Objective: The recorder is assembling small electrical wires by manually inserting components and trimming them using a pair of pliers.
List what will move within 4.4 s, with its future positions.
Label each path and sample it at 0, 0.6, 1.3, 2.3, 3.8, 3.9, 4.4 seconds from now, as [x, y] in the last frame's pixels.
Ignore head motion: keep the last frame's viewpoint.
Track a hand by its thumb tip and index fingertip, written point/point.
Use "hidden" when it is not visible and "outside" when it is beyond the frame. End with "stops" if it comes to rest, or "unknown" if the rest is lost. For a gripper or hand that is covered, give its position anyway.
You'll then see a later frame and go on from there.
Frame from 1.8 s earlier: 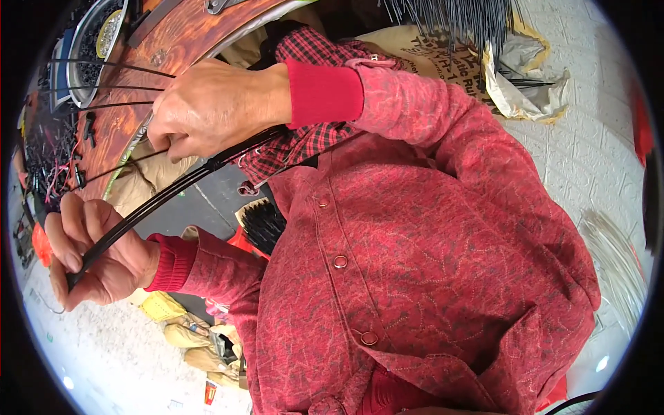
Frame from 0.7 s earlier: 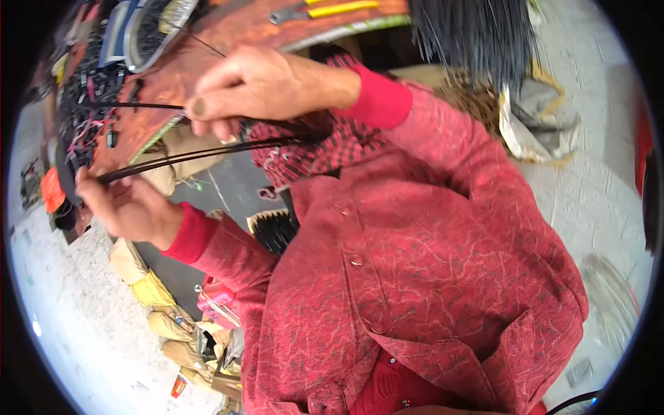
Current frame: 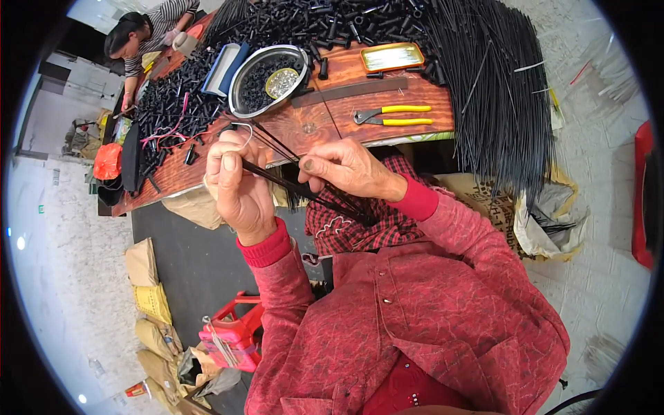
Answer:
bundle of black umbrella ribs threaded on wire: [301, 191] [312, 184] [322, 175] [330, 177] [333, 185] [333, 185] [323, 174]
left hand: [230, 155]/[239, 153] [259, 147]/[266, 146] [268, 131]/[270, 114] [255, 128]/[271, 124] [263, 125]/[282, 126] [264, 126]/[282, 127] [265, 111]/[273, 102]
right hand: [305, 162]/[308, 179] [293, 113]/[269, 128] [292, 112]/[290, 123] [309, 113]/[297, 107] [308, 121]/[297, 112] [308, 121]/[297, 111] [301, 125]/[296, 118]

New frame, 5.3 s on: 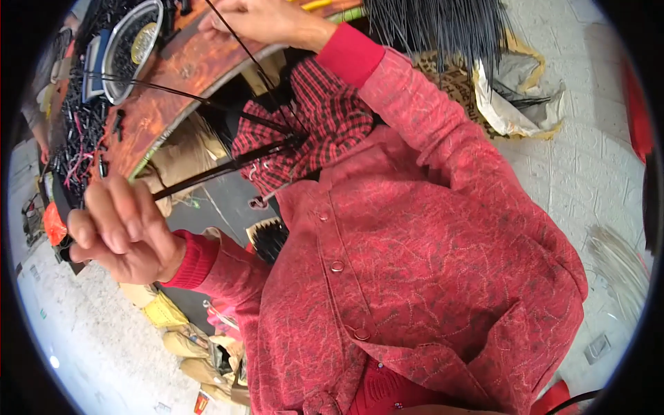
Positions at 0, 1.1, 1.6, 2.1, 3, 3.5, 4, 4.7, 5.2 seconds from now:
bundle of black umbrella ribs threaded on wire: [218, 171] [166, 192] [167, 176] [175, 172] [175, 174] [174, 172] [155, 165] [172, 176] [184, 183]
left hand: [76, 261]/[90, 247] [78, 247]/[70, 224] [82, 203]/[78, 171] [81, 201]/[81, 171] [82, 202]/[82, 172] [81, 196]/[81, 161] [88, 173]/[87, 144] [83, 206]/[84, 182] [79, 250]/[77, 224]
right hand: [211, 27]/[205, 27] [156, 166]/[158, 170] [156, 141]/[159, 149] [156, 135]/[158, 142] [162, 136]/[158, 140] [165, 140]/[162, 142] [158, 144]/[157, 139] [161, 103]/[171, 99] [180, 80]/[178, 93]

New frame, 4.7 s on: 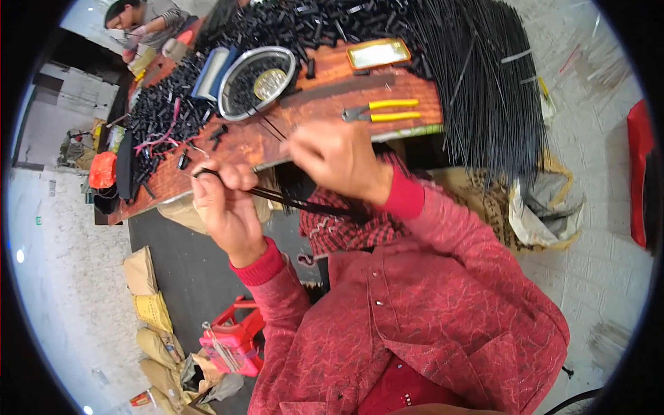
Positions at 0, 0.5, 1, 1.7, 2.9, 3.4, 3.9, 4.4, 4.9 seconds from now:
bundle of black umbrella ribs threaded on wire: [285, 200] [285, 210] [288, 221] [284, 206] [282, 190] [278, 193] [284, 206] [309, 249] [312, 247]
left hand: [202, 177]/[211, 162] [173, 204]/[193, 186] [177, 243]/[181, 235] [192, 192]/[205, 176] [199, 167]/[213, 142] [204, 169]/[212, 149] [220, 189]/[235, 176] [224, 307]/[217, 306] [222, 309]/[219, 315]
right hand: [295, 147]/[301, 147] [302, 136]/[293, 144] [301, 218]/[293, 218] [291, 180]/[292, 178] [297, 178]/[297, 175] [290, 185]/[294, 179] [285, 193]/[291, 190] [305, 148]/[298, 141] [304, 165]/[298, 182]

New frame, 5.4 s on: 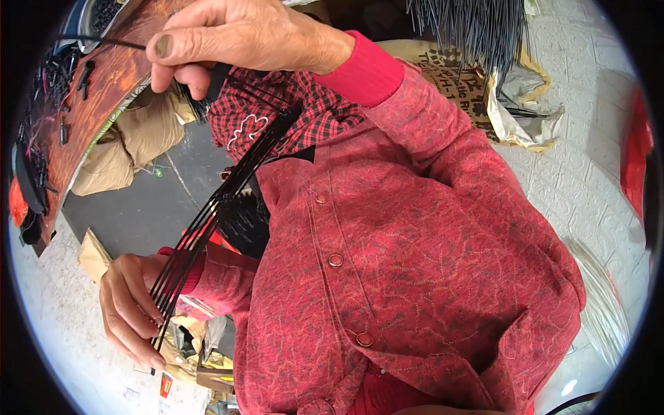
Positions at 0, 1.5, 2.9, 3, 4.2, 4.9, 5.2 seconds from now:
bundle of black umbrella ribs threaded on wire: [216, 207] [170, 222] [119, 163] [119, 161] [129, 149] [128, 151] [124, 146]
left hand: [139, 354]/[148, 359] [119, 333]/[122, 335] [39, 207]/[44, 173] [38, 205]/[43, 169] [43, 192]/[50, 158] [44, 194]/[50, 160] [38, 177]/[47, 148]
right hand: [153, 61]/[162, 89] [174, 136]/[189, 148] [124, 117]/[161, 129] [123, 115]/[158, 129] [133, 108]/[163, 123] [132, 110]/[163, 123] [134, 122]/[159, 111]

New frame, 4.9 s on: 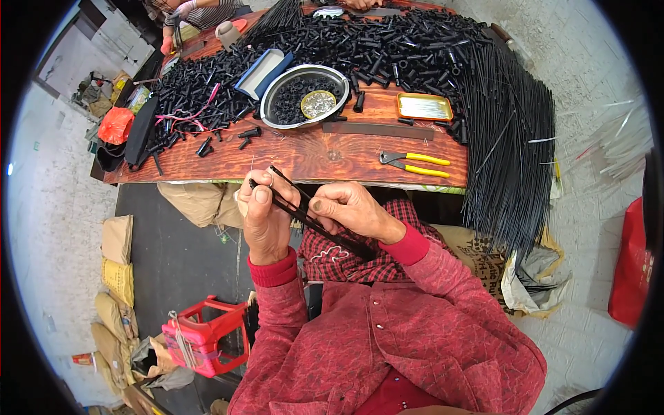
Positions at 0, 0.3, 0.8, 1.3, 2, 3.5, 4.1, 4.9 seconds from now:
bundle of black umbrella ribs threaded on wire: [307, 219] [306, 215] [322, 217] [349, 215] [378, 200] [380, 198] [367, 218] [342, 223]
left hand: [260, 191]/[267, 180] [259, 179]/[265, 172] [306, 188]/[299, 169] [338, 179]/[325, 159] [371, 168]/[346, 143] [358, 161]/[347, 154] [347, 173]/[344, 167] [316, 197]/[307, 192]
right hand: [313, 202]/[318, 219] [311, 208]/[321, 212] [327, 211]/[328, 207] [352, 198]/[349, 194] [389, 146]/[363, 140] [387, 133]/[362, 142] [380, 181]/[363, 179] [337, 203]/[328, 194]

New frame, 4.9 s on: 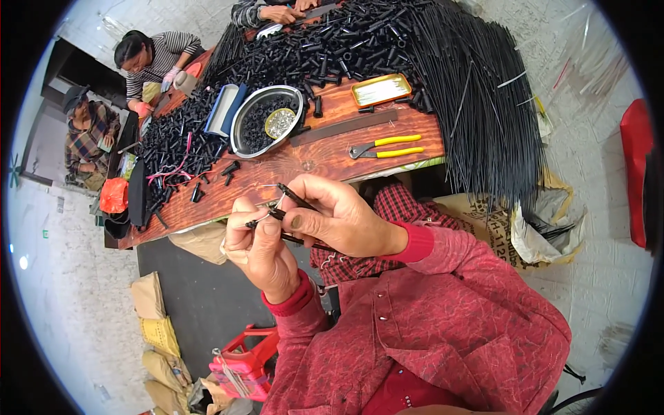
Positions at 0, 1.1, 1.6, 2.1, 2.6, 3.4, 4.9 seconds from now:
bundle of black umbrella ribs threaded on wire: [301, 233] [341, 183] [354, 174] [346, 172] [350, 167] [357, 153] [334, 163]
black plastic tube piece: [317, 107] [323, 97] [332, 98] [273, 132] [276, 105] hidden [324, 87]
left hand: [271, 217]/[264, 214] [332, 116]/[332, 110] [333, 111]/[329, 107] [263, 118]/[273, 122] [274, 97]/[280, 98] [329, 95]/[326, 82] [252, 116]/[248, 111]
right hand: [288, 218]/[284, 211] [345, 159]/[334, 162] [359, 152]/[348, 155] [355, 145]/[343, 148] [357, 142]/[347, 144] [366, 131]/[359, 138] [341, 135]/[333, 141]

